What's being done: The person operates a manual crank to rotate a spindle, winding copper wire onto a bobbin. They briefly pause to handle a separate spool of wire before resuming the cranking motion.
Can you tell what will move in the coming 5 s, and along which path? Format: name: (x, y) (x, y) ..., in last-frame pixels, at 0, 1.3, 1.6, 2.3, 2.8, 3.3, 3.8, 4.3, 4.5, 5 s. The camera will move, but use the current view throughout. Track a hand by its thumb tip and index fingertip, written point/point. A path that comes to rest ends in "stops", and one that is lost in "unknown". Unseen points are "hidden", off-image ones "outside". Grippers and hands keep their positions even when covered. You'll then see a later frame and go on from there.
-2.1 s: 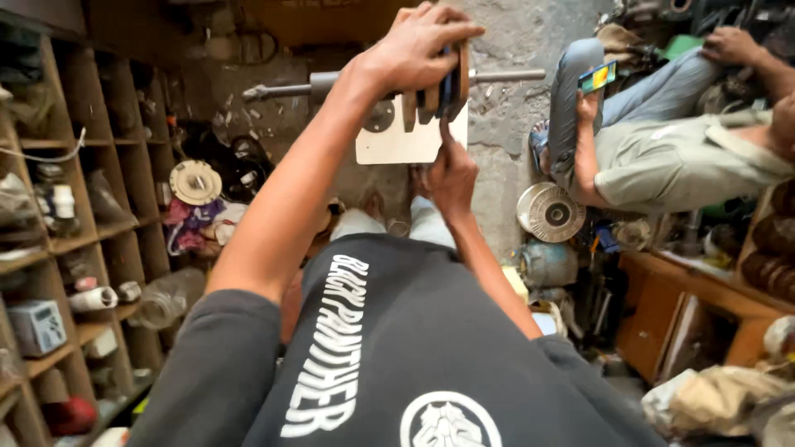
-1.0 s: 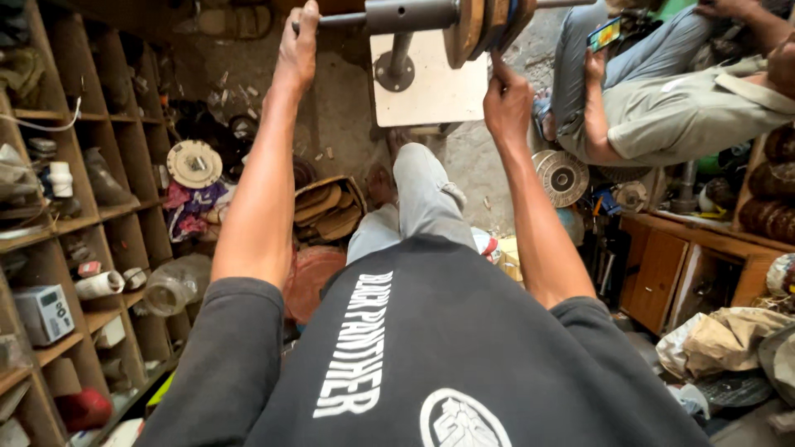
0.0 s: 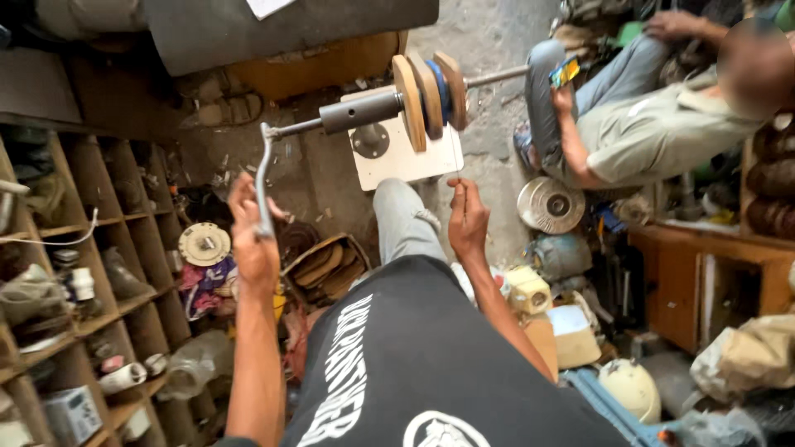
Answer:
metal crank handle: (263, 180) (265, 149) (239, 177) (237, 179) (272, 178) (263, 150) (244, 103) (215, 129) (250, 104) (223, 108)
left hand: (246, 205)/(247, 177) (256, 128)/(277, 131) (227, 188)/(221, 155) (229, 178)/(222, 150) (266, 183)/(265, 162) (259, 134)/(285, 139) (229, 111)/(225, 91) (213, 141)/(201, 111) (244, 113)/(254, 101) (217, 128)/(206, 101)

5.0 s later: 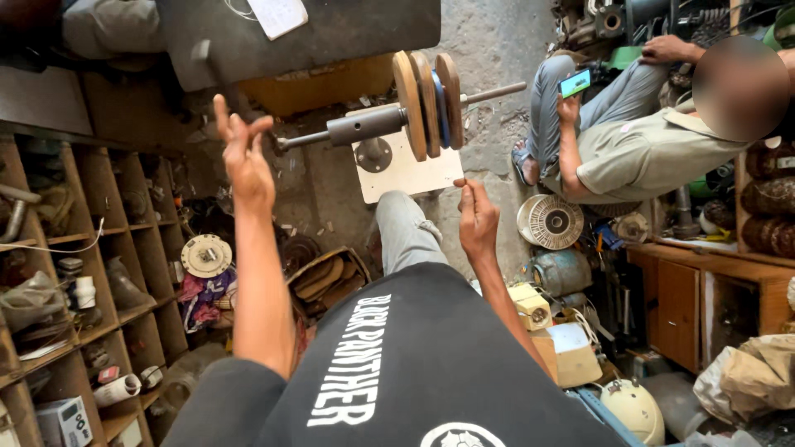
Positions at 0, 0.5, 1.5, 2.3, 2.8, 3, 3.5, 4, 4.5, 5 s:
metal crank handle: (242, 109) (264, 190) (277, 132) (282, 172) (276, 146) (270, 180) (286, 165) (283, 147) (244, 100) (235, 154)
left hand: (235, 128)/(225, 103) (255, 186)/(247, 156) (274, 125)/(292, 126) (273, 169)/(272, 150) (274, 139)/(272, 124) (261, 176)/(261, 149) (284, 157)/(280, 135) (274, 133)/(275, 122) (243, 126)/(233, 108) (238, 161)/(220, 131)
right hand: (468, 190)/(460, 182) (468, 193)/(460, 187) (463, 203)/(454, 201) (458, 196)/(448, 195) (457, 189)/(447, 188) (463, 181)/(451, 179) (464, 178)/(454, 176) (466, 175)/(453, 172) (461, 177)/(450, 177) (463, 183)/(452, 182)

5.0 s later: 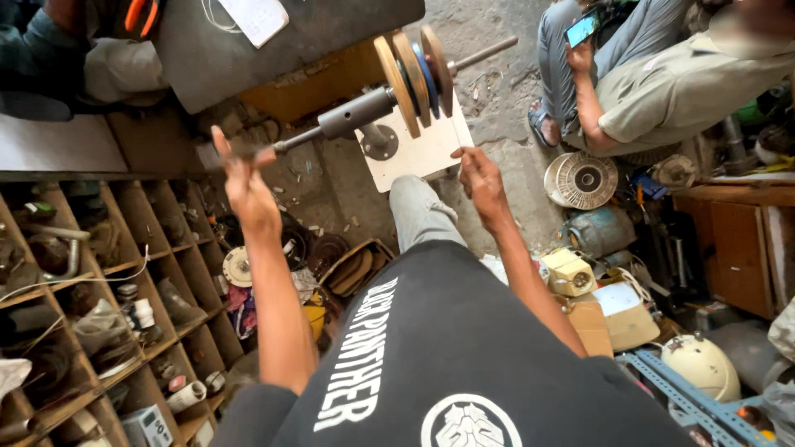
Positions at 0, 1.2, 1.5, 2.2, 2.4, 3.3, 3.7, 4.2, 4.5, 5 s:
metal crank handle: (236, 158) (282, 158) (249, 109) (245, 114) (280, 142) (280, 185) (285, 153) (277, 110) (266, 175) (282, 141)
wooden disc bobbin on spindle: (415, 78) (423, 79) (421, 75) (419, 82) (426, 80) (427, 81) (426, 91) (429, 80) (425, 79) (427, 73)
left hand: (239, 164)/(219, 137) (274, 162)/(281, 147) (233, 119)/(234, 97) (239, 124)/(229, 106) (273, 132)/(297, 137) (264, 174)/(254, 144) (274, 144)/(286, 135) (279, 114)/(252, 110) (272, 171)/(257, 146) (274, 140)/(277, 128)

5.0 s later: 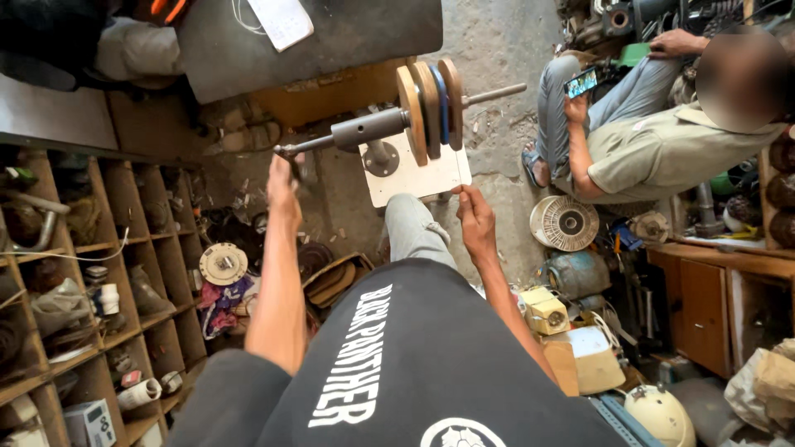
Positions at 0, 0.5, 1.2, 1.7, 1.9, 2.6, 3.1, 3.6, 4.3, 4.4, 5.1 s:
metal crank handle: (288, 159) (265, 138) (288, 152) (257, 124) (284, 162) (284, 163) (262, 138) (277, 196) (265, 188) (255, 162) (248, 182)
wooden disc bobbin on spindle: (430, 109) (418, 119) (431, 121) (424, 117) (427, 115) (429, 120) (422, 116) (427, 128) (422, 118) stops
left hand: (281, 157)/(284, 146) (246, 135)/(245, 122) (270, 141)/(287, 133) (253, 144)/(253, 127) (273, 151)/(290, 148) (275, 146)/(291, 144) (240, 126)/(230, 103) (264, 198)/(261, 174) (252, 205)/(268, 191) (242, 165)/(231, 140) (239, 183)/(233, 158)

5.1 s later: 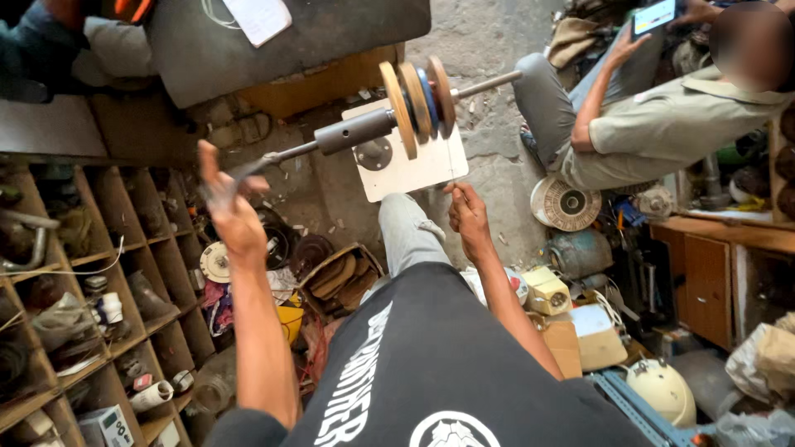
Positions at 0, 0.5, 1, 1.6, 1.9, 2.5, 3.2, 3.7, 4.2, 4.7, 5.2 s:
metal crank handle: (236, 180) (280, 196) (276, 178) (273, 180) (245, 130) (231, 128) (251, 116) (238, 114) (240, 182) (261, 198) (271, 150)
wooden disc bobbin on spindle: (417, 106) (434, 110) (425, 108) (425, 106) (415, 110) (416, 104) (419, 107) (416, 103) (410, 111) (415, 105) (422, 91)
left hand: (226, 182)/(218, 155) (268, 188)/(258, 164) (270, 176)/(266, 156) (268, 174)/(261, 155) (222, 142)/(203, 121) (228, 151)/(208, 127) (238, 132)/(265, 124) (224, 133)/(205, 111) (231, 188)/(199, 157) (249, 182)/(242, 155) (269, 153)/(266, 136)

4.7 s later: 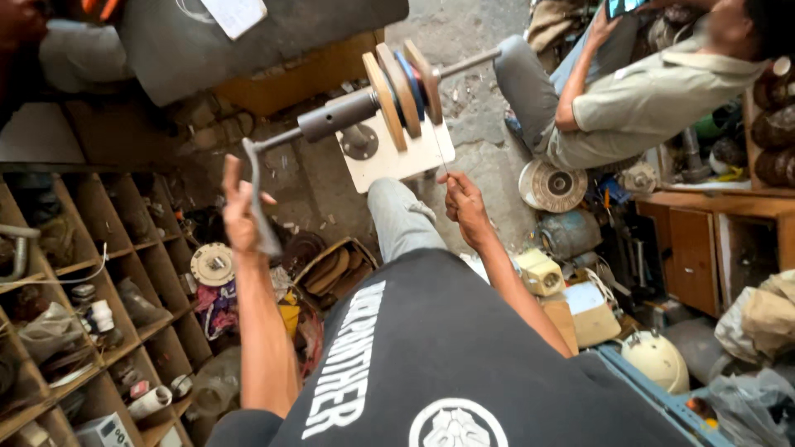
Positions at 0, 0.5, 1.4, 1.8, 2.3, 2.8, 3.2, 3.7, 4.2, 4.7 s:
metal crank handle: (256, 196) (263, 150) (232, 171) (271, 160) (250, 127) (246, 127) (228, 159) (275, 197) (268, 158) (262, 150)
thin copper wire: (441, 149) (447, 151) (450, 149) (454, 150) (442, 146) (448, 147) (447, 139) (446, 141) (446, 155) (454, 166)
left hand: (243, 181)/(235, 155) (261, 152)/(257, 136) (230, 182)/(216, 153) (265, 155)/(262, 140) (232, 128)/(243, 112) (225, 119)/(193, 100) (226, 164)/(194, 139) (264, 185)/(245, 163) (254, 155)/(282, 159) (240, 107)/(272, 121)
right hand: (451, 179)/(441, 181) (456, 186)/(448, 188) (459, 180)/(449, 181) (460, 172)/(449, 173) (450, 177)/(440, 179) (453, 168)/(443, 169) (452, 167)/(443, 168) (449, 163)/(439, 164) (451, 186)/(441, 186) (479, 234)/(473, 202)

